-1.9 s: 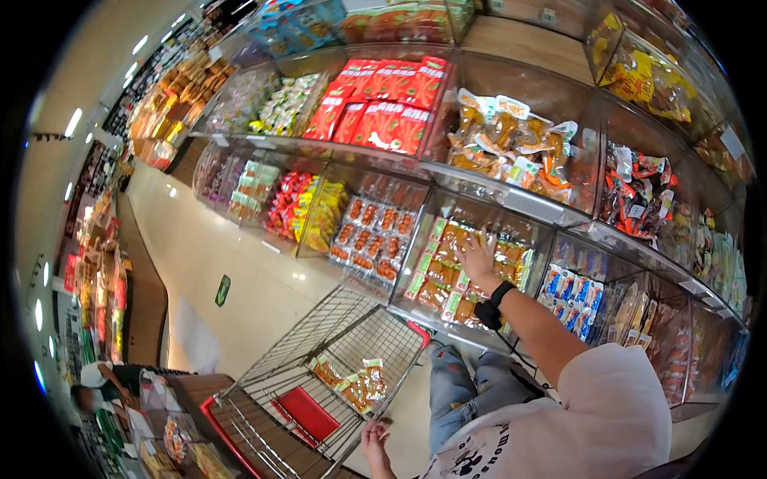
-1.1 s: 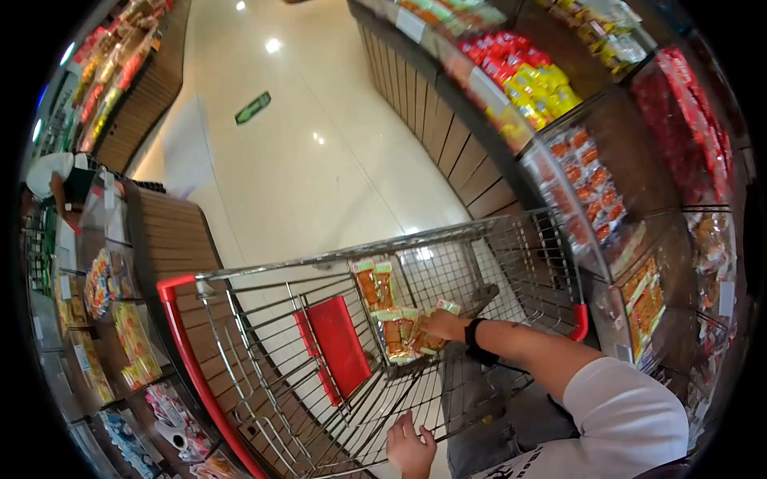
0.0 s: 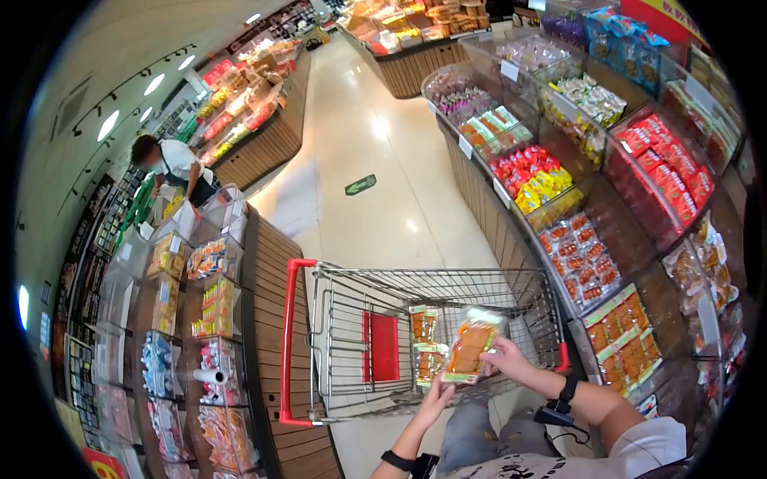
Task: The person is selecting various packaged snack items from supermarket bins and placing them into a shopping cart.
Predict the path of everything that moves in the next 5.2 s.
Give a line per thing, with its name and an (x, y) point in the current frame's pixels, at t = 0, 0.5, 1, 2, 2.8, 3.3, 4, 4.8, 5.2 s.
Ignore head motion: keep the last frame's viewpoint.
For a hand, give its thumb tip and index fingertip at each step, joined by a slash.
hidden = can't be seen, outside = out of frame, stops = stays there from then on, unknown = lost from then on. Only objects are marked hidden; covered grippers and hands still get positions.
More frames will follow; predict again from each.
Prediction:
orange dried tofu packet: (471, 346) (593, 415) (570, 470) (575, 372) (640, 347) hidden hidden hidden hidden
left hand: (452, 388)/(447, 372) (578, 455)/(576, 441) outside/(597, 478) (528, 394)/(532, 374) (426, 397)/(425, 391) (378, 401)/(379, 395) (385, 395)/(384, 391) (396, 407)/(397, 404) (398, 412)/(399, 409)
right hand: (482, 357)/(481, 352) (660, 430)/(649, 396) outside (593, 410)/(598, 392) (649, 346)/(648, 348) (504, 362)/(503, 355) (431, 352)/(434, 353) (428, 361)/(437, 357) (430, 369)/(431, 366)

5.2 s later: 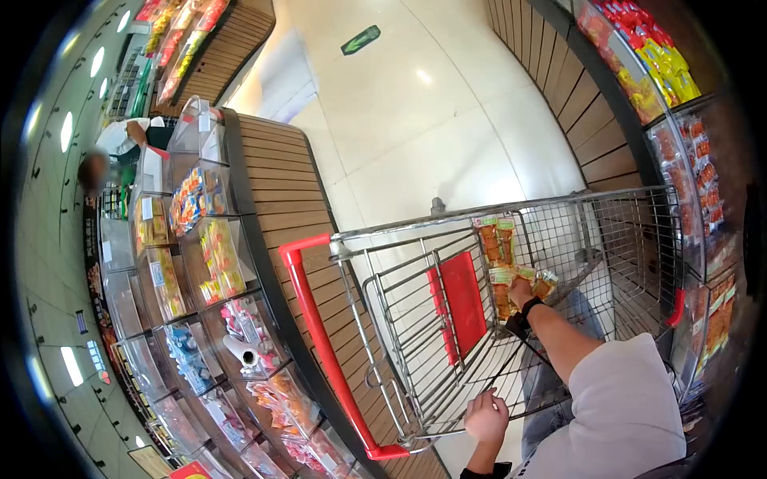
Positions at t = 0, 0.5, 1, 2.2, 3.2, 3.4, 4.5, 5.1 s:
orange dried tofu packet: (507, 291) (516, 358) outside hidden hidden hidden hidden hidden
orange dried tofu packet: (543, 285) (543, 285) (543, 285) (543, 285) (543, 285) (544, 294) (586, 271) (708, 381)
left hand: (494, 397)/(494, 391) (503, 411)/(486, 399) outside (679, 396)/(684, 372) (513, 313)/(509, 310) (522, 307)/(516, 302) (591, 297)/(591, 282) unknown
right hand: (509, 291)/(510, 287) (540, 353)/(531, 335) unknown

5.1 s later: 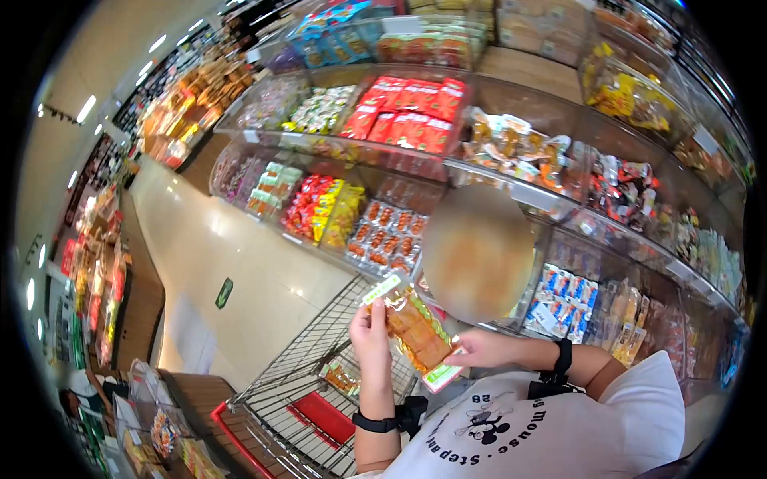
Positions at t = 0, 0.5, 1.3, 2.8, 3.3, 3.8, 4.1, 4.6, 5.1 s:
orange dried tofu packet: (415, 331) (554, 280) (493, 288) (493, 273) (492, 266) (491, 275) (489, 276) hidden hidden
left hand: (377, 301)/(384, 299) (548, 328)/(562, 312) (468, 274)/(463, 273) (480, 268)/(474, 260) (482, 269)/(479, 258) (483, 283)/(484, 267) (445, 310)/(448, 291) (359, 394)/(351, 384) (341, 406)/(337, 401)
right hand: (447, 366)/(438, 357) (572, 303)/(555, 303) (518, 309)/(521, 293) (503, 281)/(496, 266) (501, 280)/(499, 271) (498, 286)/(495, 279) (478, 283)/(475, 274) (390, 364)/(386, 360) (364, 374)/(363, 368)

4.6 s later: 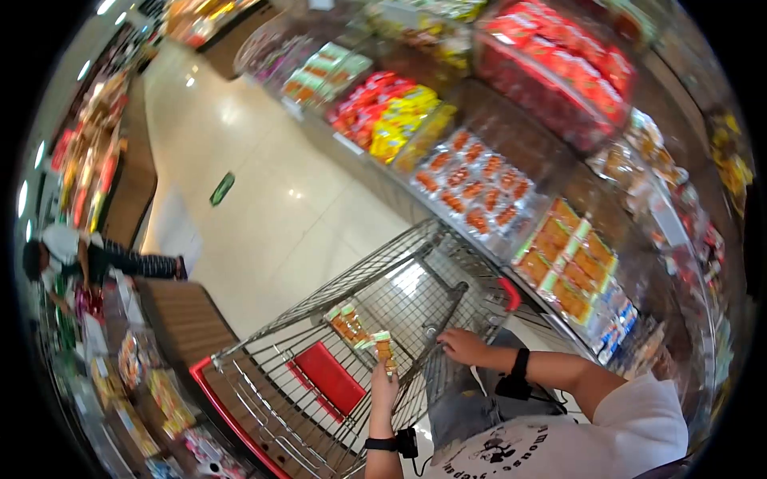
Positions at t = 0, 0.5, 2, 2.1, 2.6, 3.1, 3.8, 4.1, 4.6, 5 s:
orange dried tofu packet: (385, 352) (379, 347) outside outside (582, 403) (604, 292) (549, 270) hidden hidden hidden
left hand: (394, 372)/(385, 357) (366, 382)/(360, 373) (636, 465)/(641, 443) (646, 465)/(649, 444) (572, 382)/(574, 388) (529, 341)/(513, 325) (364, 439)/(349, 430) (362, 437)/(346, 430) (354, 434)/(342, 426) (362, 436)/(349, 427)
right hand: (446, 346)/(441, 338) (384, 330)/(383, 321) (659, 447)/(652, 447) (667, 445)/(660, 446) (585, 398)/(569, 397) (587, 306)/(591, 278) (557, 266)/(555, 246) (404, 332)/(390, 321) (351, 324)/(361, 315) (362, 318)/(363, 319)

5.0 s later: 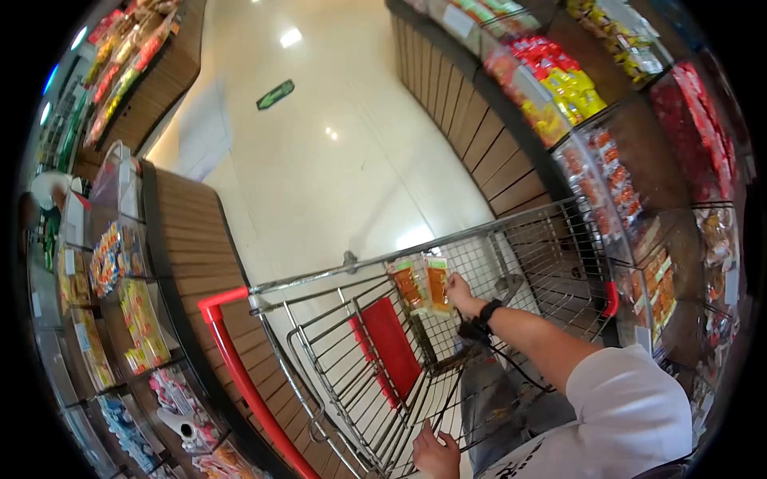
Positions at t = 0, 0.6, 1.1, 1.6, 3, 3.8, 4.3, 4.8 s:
orange dried tofu packet: (437, 284) (622, 378) (687, 437) (687, 425) (650, 310) hidden hidden hidden
left hand: (442, 434)/(428, 423) (603, 373)/(601, 357) unknown
right hand: (446, 284)/(448, 285) (638, 359)/(633, 362) unknown

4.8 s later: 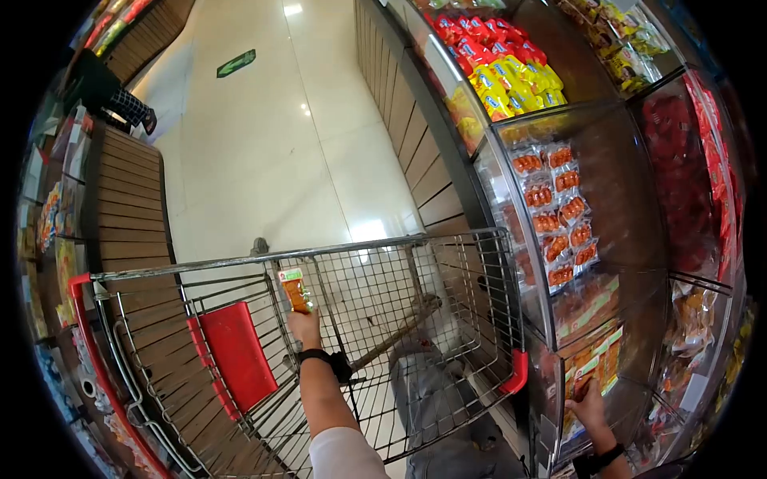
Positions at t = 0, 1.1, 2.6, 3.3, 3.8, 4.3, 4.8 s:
right hand: (563, 407)/(587, 387) (592, 425)/(601, 410) (583, 427)/(599, 415) (575, 367)/(583, 362) (616, 428)/(618, 428) (608, 430)/(598, 436) (609, 433)/(597, 441)

